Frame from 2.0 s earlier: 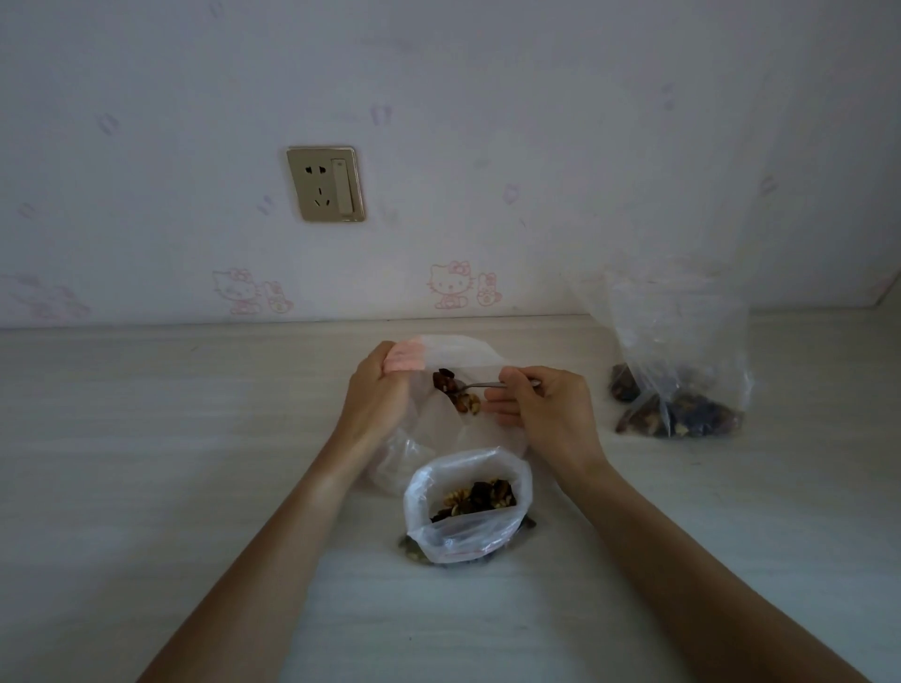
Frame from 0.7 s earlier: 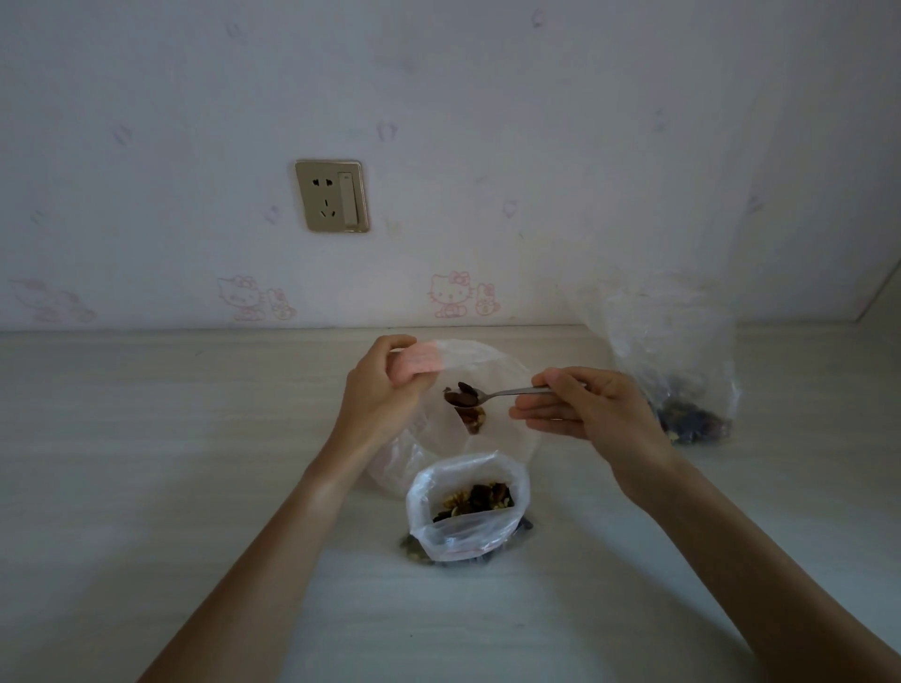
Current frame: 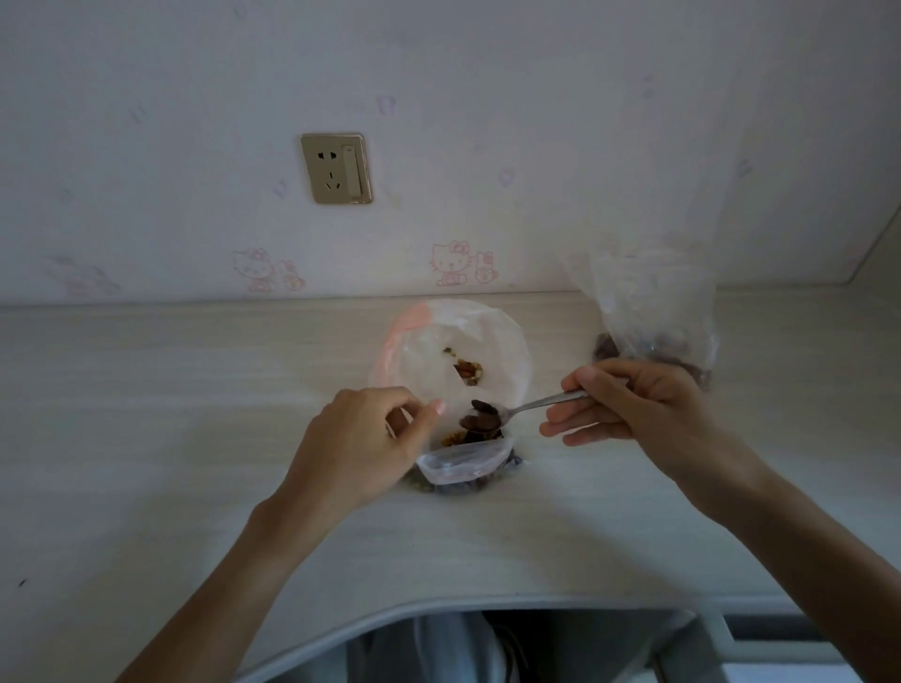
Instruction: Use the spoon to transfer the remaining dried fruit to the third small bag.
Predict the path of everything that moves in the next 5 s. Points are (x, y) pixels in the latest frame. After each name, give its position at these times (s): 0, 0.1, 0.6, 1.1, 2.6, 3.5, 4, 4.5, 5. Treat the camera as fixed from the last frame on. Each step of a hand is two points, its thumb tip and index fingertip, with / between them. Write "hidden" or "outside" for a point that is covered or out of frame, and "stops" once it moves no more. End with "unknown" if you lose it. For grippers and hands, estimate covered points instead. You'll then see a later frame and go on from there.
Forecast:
metal spoon: (532, 406) (536, 408) (525, 400) (528, 354) (508, 377) (519, 365) (516, 376) (504, 410) (518, 360)
left hand: (439, 401)/(421, 433) (440, 410)/(437, 432) (441, 394)/(432, 419) (462, 341)/(392, 331) (456, 372)/(451, 345) (450, 376)/(438, 336) (412, 372)/(402, 386) (424, 413)/(424, 432) (413, 350)/(378, 353)
right hand: (587, 370)/(562, 391) (577, 382)/(556, 395) (586, 382)/(556, 385) (553, 342)/(538, 348) (544, 371)/(529, 378) (558, 359)/(542, 365) (571, 363)/(551, 373) (556, 408)/(532, 411) (567, 351)/(545, 359)

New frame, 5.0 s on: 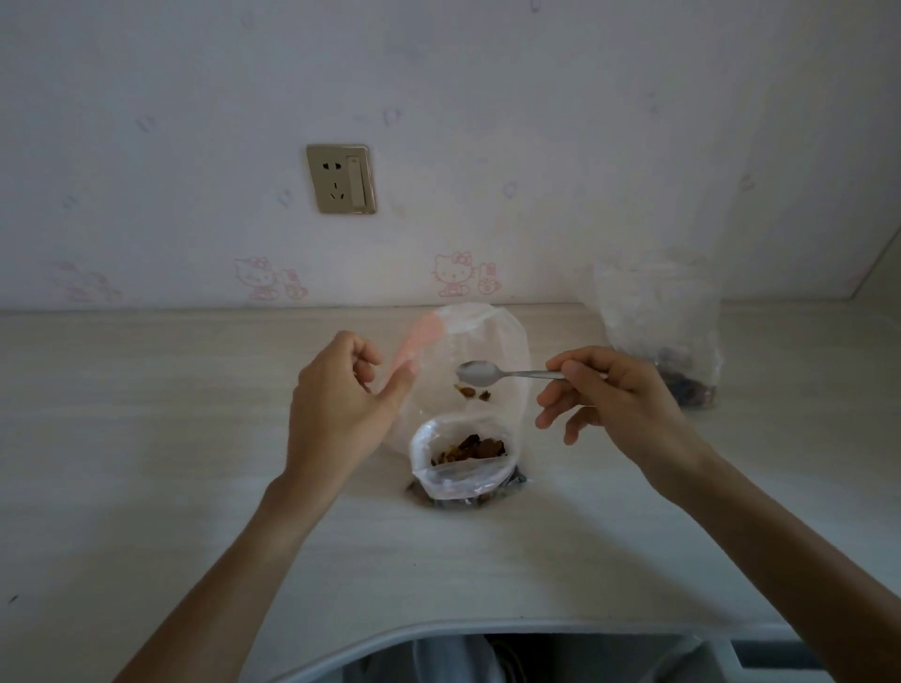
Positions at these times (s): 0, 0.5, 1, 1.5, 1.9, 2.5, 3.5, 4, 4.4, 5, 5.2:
metal spoon: (521, 373) (506, 351) (503, 356) (499, 363) (498, 364) (504, 365) (518, 386) (514, 380) (527, 359) (541, 413) (534, 438)
left hand: (416, 362)/(380, 365) (444, 383)/(418, 388) (412, 368)/(424, 353) (453, 363)/(418, 383) (433, 366)/(434, 375) (430, 377)/(442, 364) (465, 386)/(453, 380) (465, 389)/(452, 363) (467, 367)/(441, 347) (418, 395)/(410, 426) (431, 428)/(435, 457)
right hand: (571, 365)/(549, 373) (540, 351)/(520, 359) (537, 362)/(519, 370) (539, 369)/(517, 376) (539, 373)/(516, 378) (549, 378)/(532, 379) (564, 393)/(541, 399) (555, 392)/(538, 394) (572, 370)/(553, 377) (593, 398)/(571, 410) (584, 409)/(560, 420)

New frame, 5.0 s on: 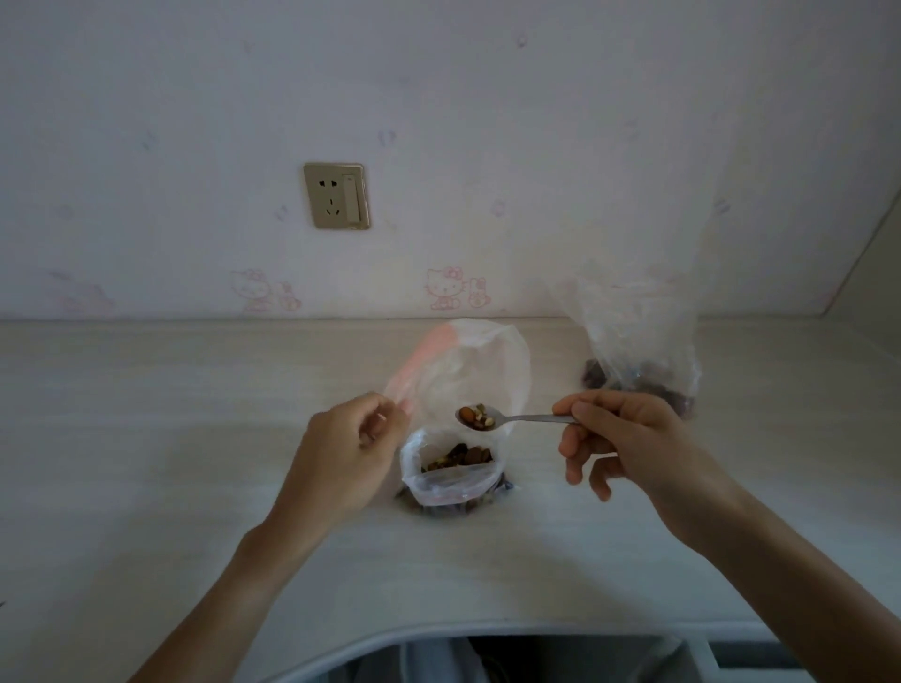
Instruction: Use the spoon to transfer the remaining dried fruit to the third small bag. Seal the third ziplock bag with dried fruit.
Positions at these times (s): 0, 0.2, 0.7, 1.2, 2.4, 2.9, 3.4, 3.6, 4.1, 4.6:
metal spoon: (521, 418) (513, 440) (494, 413) (487, 400) (491, 422) (491, 422) (491, 422) (491, 422) (491, 422) hidden
small ziplock bag of dried fruit: (455, 472) (457, 476) (456, 472) (457, 469) (456, 457) (465, 447) (469, 451) (463, 452) stops
left hand: (408, 405)/(401, 435) (421, 438)/(425, 466) (417, 435)/(432, 453) (418, 437)/(429, 457) (388, 438)/(394, 437) (407, 437)/(431, 439) (435, 430)/(427, 423) (417, 430)/(418, 412) (434, 409)/(443, 431) (451, 419)/(442, 410)
right hand: (576, 408)/(555, 419) (568, 419)/(545, 429) (565, 399)/(540, 405) (528, 388)/(524, 395) (510, 419)/(510, 416) (507, 429)/(485, 450) (507, 418)/(519, 419) (513, 420)/(507, 422) (503, 429)/(485, 442) (475, 435)/(481, 426)

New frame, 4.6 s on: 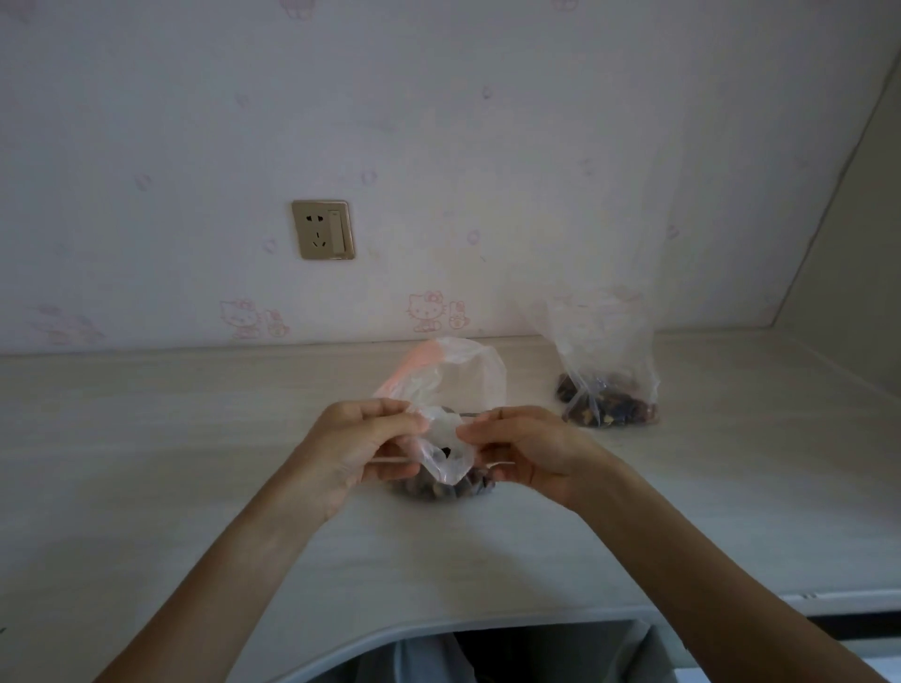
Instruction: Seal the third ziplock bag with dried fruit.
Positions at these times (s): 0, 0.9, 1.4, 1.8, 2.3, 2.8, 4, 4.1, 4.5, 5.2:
small ziplock bag of dried fruit: (446, 456) (446, 431) (440, 456) (436, 451) (449, 446) (448, 428) (446, 423) (445, 424) (443, 422) (618, 387)
left hand: (433, 430)/(426, 422) (409, 400)/(428, 403) (425, 413)/(407, 401) (393, 376)/(390, 376) (422, 380)/(405, 373) (383, 348)/(385, 360) (426, 410)/(425, 342) (433, 441)/(425, 363) (415, 411)/(438, 420) (495, 498)/(502, 490)
right hand: (457, 444)/(462, 436) (491, 410)/(463, 412) (474, 407)/(475, 412) (482, 393)/(484, 403) (481, 384)/(471, 374) (492, 375)/(491, 378) (504, 316)/(500, 357) (515, 328)/(505, 361) (454, 445)/(449, 429) (650, 383)/(632, 408)

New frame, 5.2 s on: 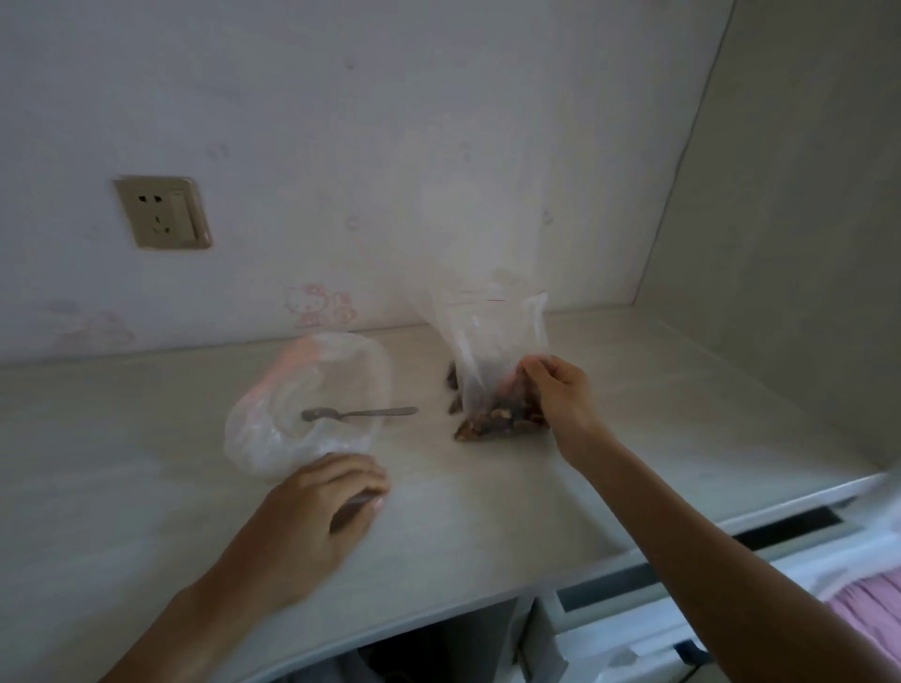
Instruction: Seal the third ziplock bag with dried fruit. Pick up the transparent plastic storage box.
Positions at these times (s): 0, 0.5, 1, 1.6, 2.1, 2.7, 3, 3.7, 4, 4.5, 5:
clear storage box with black latches: hidden hidden hidden hidden hidden hidden hidden hidden hidden outside (223, 447)
left hand: (379, 500)/(389, 490) (366, 505)/(377, 487) (201, 666)/(226, 626) outside unknown
right hand: (530, 363)/(516, 389) (565, 364)/(558, 361) (393, 578)/(365, 568) (166, 495)/(141, 522) unknown

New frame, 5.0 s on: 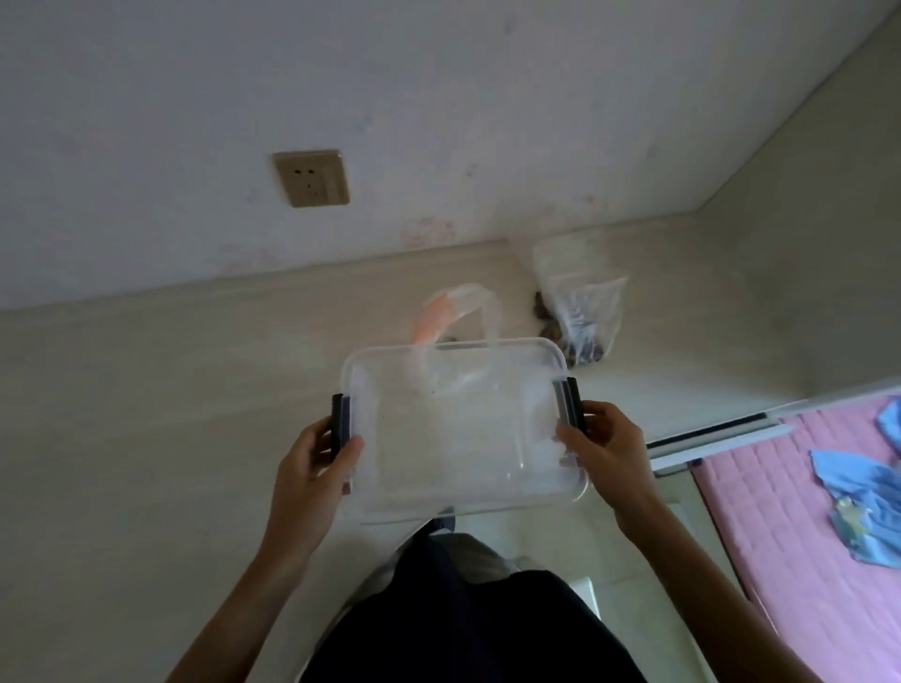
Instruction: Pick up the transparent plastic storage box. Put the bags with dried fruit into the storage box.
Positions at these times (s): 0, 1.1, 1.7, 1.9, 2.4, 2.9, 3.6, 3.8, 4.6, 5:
small ziplock bag of dried fruit: (586, 321) (586, 321) (586, 321) (586, 321) (586, 321) (602, 323) (612, 338) stops
clear storage box with black latches: (459, 428) (479, 401) (468, 379) (475, 376) stops
left hand: (354, 439)/(347, 419) (406, 412)/(394, 400) (412, 370)/(381, 338) (495, 335)/(479, 299) (590, 298)/(596, 270) (597, 303)/(583, 303) (611, 320)/(607, 304) (609, 315)/(611, 310) (613, 307)/(605, 312) (609, 307)/(604, 310)
right hand: (557, 428)/(567, 411) (571, 385)/(572, 374) (585, 368)/(595, 359) (623, 344)/(626, 335) (616, 298)/(604, 266) (649, 299)/(650, 297) (656, 315)/(651, 299) (641, 308)/(638, 308) (633, 306)/(634, 310) (641, 305)/(637, 308)

